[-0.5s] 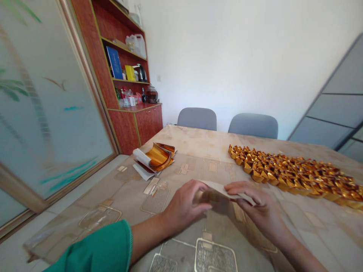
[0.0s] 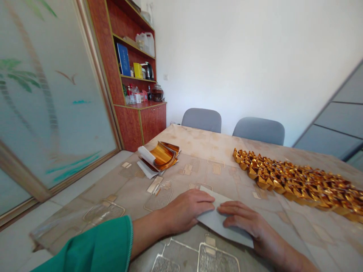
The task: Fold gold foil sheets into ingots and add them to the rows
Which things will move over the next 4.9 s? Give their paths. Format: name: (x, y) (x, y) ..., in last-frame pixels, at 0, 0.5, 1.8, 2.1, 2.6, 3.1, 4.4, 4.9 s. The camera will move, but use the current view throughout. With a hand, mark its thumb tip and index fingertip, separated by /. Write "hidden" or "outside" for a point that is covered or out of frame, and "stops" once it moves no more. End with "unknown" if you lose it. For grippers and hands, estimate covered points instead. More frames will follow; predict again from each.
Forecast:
left hand: (205, 216)/(215, 214) (210, 224)/(207, 232) (210, 218)/(211, 219) (218, 232)/(225, 225) (219, 237)/(228, 230) (219, 238)/(229, 229) (210, 227)/(208, 226) (209, 228)/(206, 227)
right hand: (232, 233)/(221, 229) (250, 249)/(233, 231) (235, 209)/(242, 220) (234, 211)/(243, 219) (239, 207)/(242, 207) (243, 244)/(231, 231) (224, 225)/(226, 227) (231, 223)/(229, 232)

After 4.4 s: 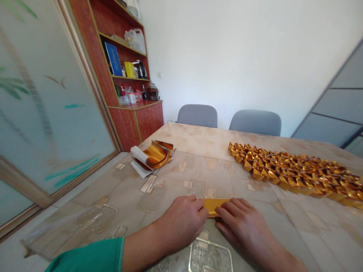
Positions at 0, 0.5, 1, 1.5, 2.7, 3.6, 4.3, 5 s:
gold foil sheet: (214, 207) (212, 208) (217, 209) (215, 216) (216, 218) (214, 219) stops
left hand: (203, 221)/(201, 221) (203, 223)/(200, 222) (203, 222)/(199, 223) (210, 233)/(208, 232) (204, 222)/(197, 219) (201, 218)/(197, 218) (204, 218)/(201, 215) (201, 240)/(212, 231)
right hand: (217, 219)/(219, 221) (224, 216)/(222, 225) (248, 216)/(248, 225) (219, 231)/(219, 234) (222, 226)/(227, 237) (219, 224)/(223, 233) (218, 223)/(214, 220) (219, 222)/(212, 214)

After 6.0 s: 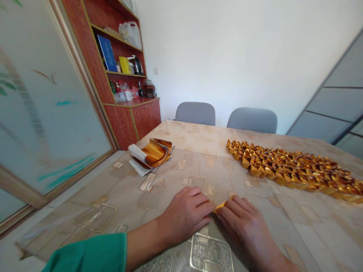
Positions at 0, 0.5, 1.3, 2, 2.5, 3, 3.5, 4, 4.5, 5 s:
gold foil sheet: (219, 206) (218, 201) (214, 195) (218, 203) (227, 252) (220, 238) (214, 209) (211, 222) (203, 225) (202, 221)
left hand: (211, 213)/(207, 215) (203, 201)/(204, 202) (214, 197)/(220, 198) (207, 193)/(205, 190) (222, 234)/(218, 218) (217, 214)/(214, 205) (205, 190)/(200, 181) (211, 201)/(206, 199) (198, 203)/(205, 201) (192, 243)/(193, 246)
right hand: (218, 211)/(221, 222) (226, 209)/(221, 209) (215, 218)/(212, 213) (238, 202)/(226, 182) (216, 215)/(223, 222) (232, 192)/(240, 214) (245, 199)/(241, 188) (222, 217)/(212, 217) (213, 238)/(204, 238) (208, 237)/(210, 243)

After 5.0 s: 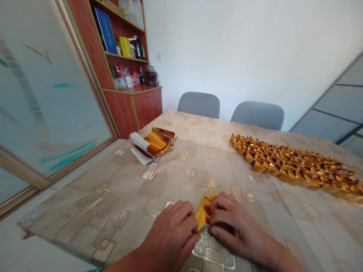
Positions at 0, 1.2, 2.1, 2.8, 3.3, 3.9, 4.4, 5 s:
gold foil sheet: (204, 212) (201, 216) (205, 213) (211, 212) (212, 214) (212, 212) (211, 213) (216, 207)
left hand: (193, 231)/(195, 234) (185, 225)/(188, 231) (199, 238)/(208, 232) (209, 220)/(206, 222) (205, 217)/(211, 214) (205, 224)/(210, 212) (205, 223)/(215, 204) (209, 216)/(220, 210)
right hand: (210, 227)/(212, 233) (209, 214)/(209, 221) (212, 218)/(209, 213) (210, 202)/(207, 198) (213, 202)/(213, 202) (217, 207)/(220, 204) (218, 198)/(221, 204) (237, 184)/(236, 182)

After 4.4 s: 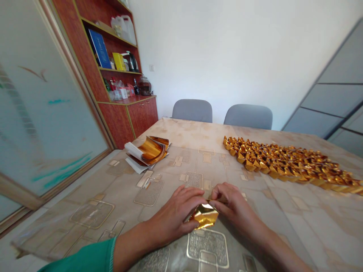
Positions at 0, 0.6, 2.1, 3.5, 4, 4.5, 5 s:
gold foil sheet: (205, 215) (209, 209) (220, 187) (212, 213) (210, 208) stops
left hand: (200, 225)/(209, 206) (202, 218)/(212, 210) (208, 203)/(206, 201) (198, 219)/(209, 219) (200, 223)/(212, 219) (197, 218)/(206, 217) (201, 223)/(210, 214)
right hand: (212, 200)/(214, 205) (227, 184)/(227, 183) (212, 200)/(209, 198) (219, 227)/(216, 227) (219, 210)/(219, 213) (215, 200)/(217, 204) (216, 200)/(218, 204)

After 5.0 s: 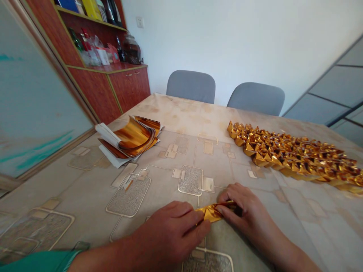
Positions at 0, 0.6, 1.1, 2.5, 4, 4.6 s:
gold foil sheet: (212, 212) (213, 216) (210, 214) (210, 205) (220, 214) (215, 206)
left hand: (200, 242)/(213, 228) (198, 240)/(213, 230) (193, 238)/(212, 231) (205, 207)/(211, 206) (226, 216)/(212, 214) (222, 207)/(211, 205)
right hand: (218, 204)/(221, 209) (217, 205)/(217, 209) (210, 211)/(214, 212) (217, 206)/(221, 214) (229, 198)/(233, 211) (219, 207)/(220, 213)

